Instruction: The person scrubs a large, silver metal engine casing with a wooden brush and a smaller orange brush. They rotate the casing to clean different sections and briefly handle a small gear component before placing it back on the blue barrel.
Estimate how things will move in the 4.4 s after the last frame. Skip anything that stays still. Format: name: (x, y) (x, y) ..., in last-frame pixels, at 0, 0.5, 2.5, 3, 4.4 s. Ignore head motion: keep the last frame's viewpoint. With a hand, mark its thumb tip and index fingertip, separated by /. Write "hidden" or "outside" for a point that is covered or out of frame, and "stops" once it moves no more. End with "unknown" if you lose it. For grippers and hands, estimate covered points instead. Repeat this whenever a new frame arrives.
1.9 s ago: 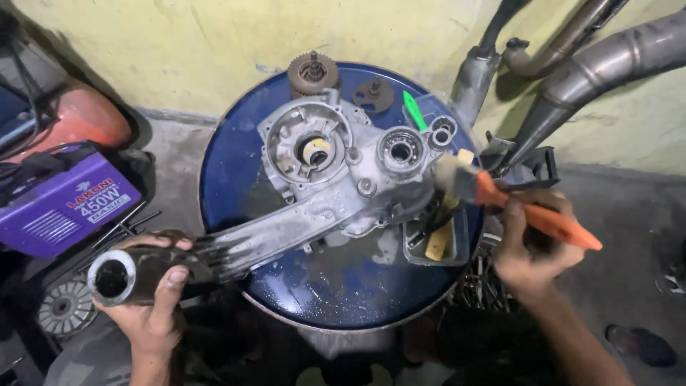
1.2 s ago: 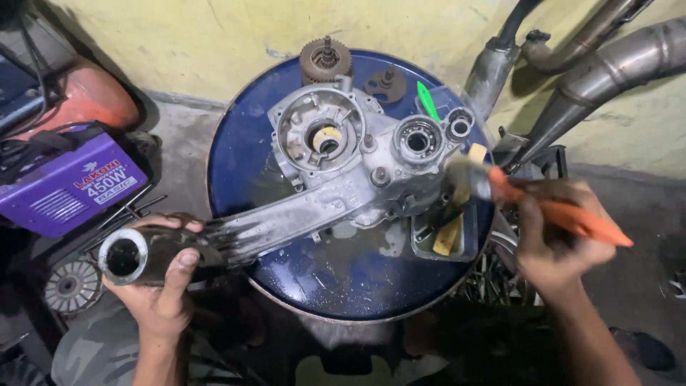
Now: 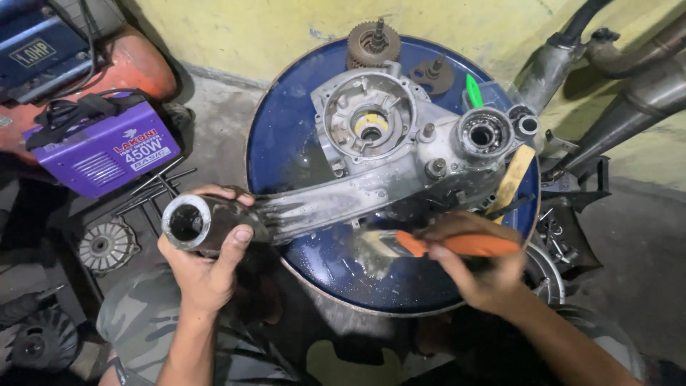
silver metal engine casing: (394, 175) (391, 154) (394, 174) stops
orange-handled paintbrush: (420, 246) (344, 196) (362, 268) (375, 267) (442, 255)
left hand: (244, 224)/(230, 198) (243, 224)/(229, 199) (274, 235)/(230, 200) (276, 243)/(240, 197) (272, 254)/(230, 200)
right hand: (431, 245)/(430, 240) (355, 191)/(351, 202) (375, 286)/(380, 285) (375, 286)/(374, 282) (438, 265)/(432, 259)

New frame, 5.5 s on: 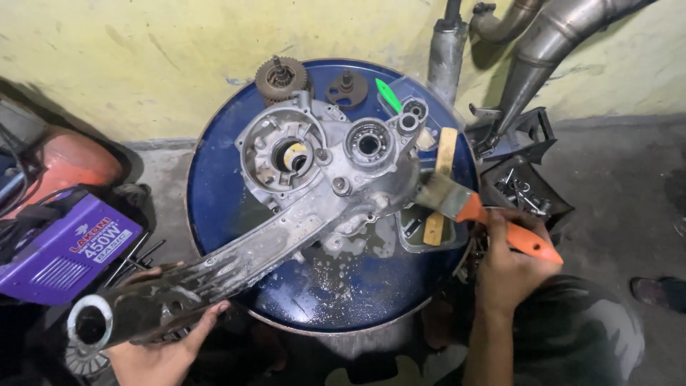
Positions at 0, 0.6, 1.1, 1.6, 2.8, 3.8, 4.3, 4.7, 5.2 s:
silver metal engine casing: (316, 199) (318, 202) (321, 201) (320, 197) (313, 199) (279, 211) (277, 219) (263, 225) (270, 221)
orange-handled paintbrush: (479, 214) (441, 248) (382, 266) (391, 260) (321, 238) (230, 259) (266, 268) (272, 281) (287, 267)
left hand: (220, 315)/(158, 275) (225, 313)/(161, 274) (193, 318)/(162, 279) (220, 311)/(163, 275) (212, 306)/(166, 273) (144, 323)/(114, 283) (154, 316)/(99, 289) (107, 349)/(85, 291) (137, 326)/(89, 291)
right hand: (494, 211)/(497, 216) (448, 252)/(450, 252) (377, 277)/(371, 276) (384, 278)/(383, 277) (301, 249)/(314, 237) (229, 248)/(238, 247) (263, 259)/(269, 270) (281, 269)/(286, 273) (302, 258)/(305, 265)

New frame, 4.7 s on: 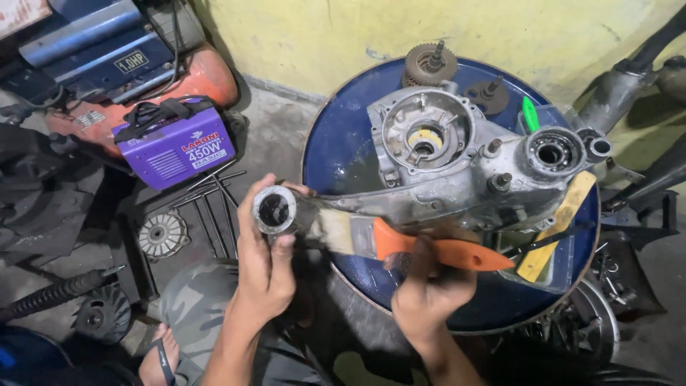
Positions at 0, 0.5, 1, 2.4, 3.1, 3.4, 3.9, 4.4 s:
silver metal engine casing: (452, 187) (451, 186) (453, 189) (455, 194) (455, 189) (458, 187) (461, 182) (466, 171)
orange-handled paintbrush: (399, 242) (407, 237) (408, 243) (495, 276) (582, 206) (560, 204) stops
left hand: (287, 235)/(273, 180) (303, 228)/(274, 182) (298, 231)/(279, 186) (318, 237)/(292, 191) (332, 239)/(315, 200) (332, 239)/(319, 204) (341, 244)/(321, 210) (360, 251)/(334, 213)
right hand: (426, 235)/(425, 240) (434, 234)/(434, 242) (427, 235)/(413, 251) (526, 285)/(520, 282) (570, 179)/(594, 219) (628, 173)/(626, 166) (585, 133)/(583, 127) (578, 107)/(584, 99)

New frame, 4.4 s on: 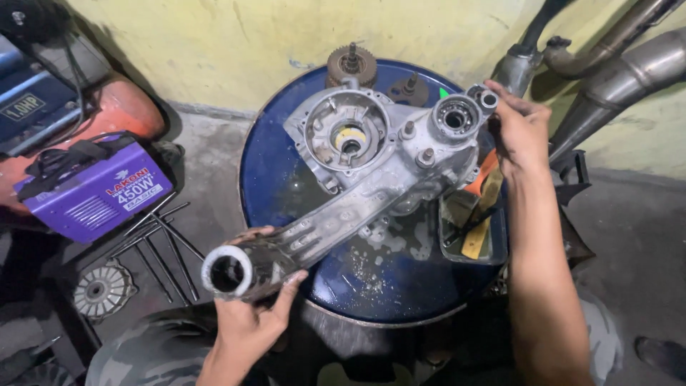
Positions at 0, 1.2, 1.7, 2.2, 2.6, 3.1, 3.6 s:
silver metal engine casing: (391, 172) (402, 181) (398, 188) (402, 179) (404, 168) stops
wooden scrub brush: (483, 210) (488, 208) (510, 195) (506, 200) (493, 204) stops
left hand: (301, 271)/(266, 238) (329, 292)/(292, 252) (312, 305)/(285, 261) (326, 295)/(294, 255) (328, 291)/(299, 251) (323, 289)/(288, 248) (327, 291)/(294, 250)
right hand: (480, 96)/(484, 87) (508, 159)/(510, 155) (541, 157)/(546, 148) (529, 158)/(533, 146) (512, 160)/(520, 145) (501, 99)/(489, 90) (506, 102)/(510, 129)

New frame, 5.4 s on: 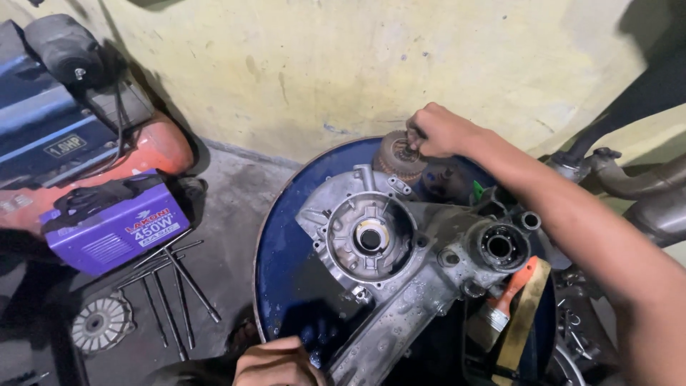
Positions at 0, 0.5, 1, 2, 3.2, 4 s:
silver metal engine casing: (423, 281) (422, 278) (425, 276) (436, 288) (438, 248) (438, 294)
rusty gear with shaft: (401, 155) (400, 157) (421, 144) (441, 154) stops
left hand: (317, 369)/outside (364, 344)/(353, 372) (329, 368)/outside outside outside/(355, 340) outside/(352, 359)
right hand: (422, 142)/(420, 149) (417, 149)/(420, 149) (440, 133)/(441, 137) (538, 187)/(508, 187) (528, 204)/(523, 186) (546, 289)/(561, 261)

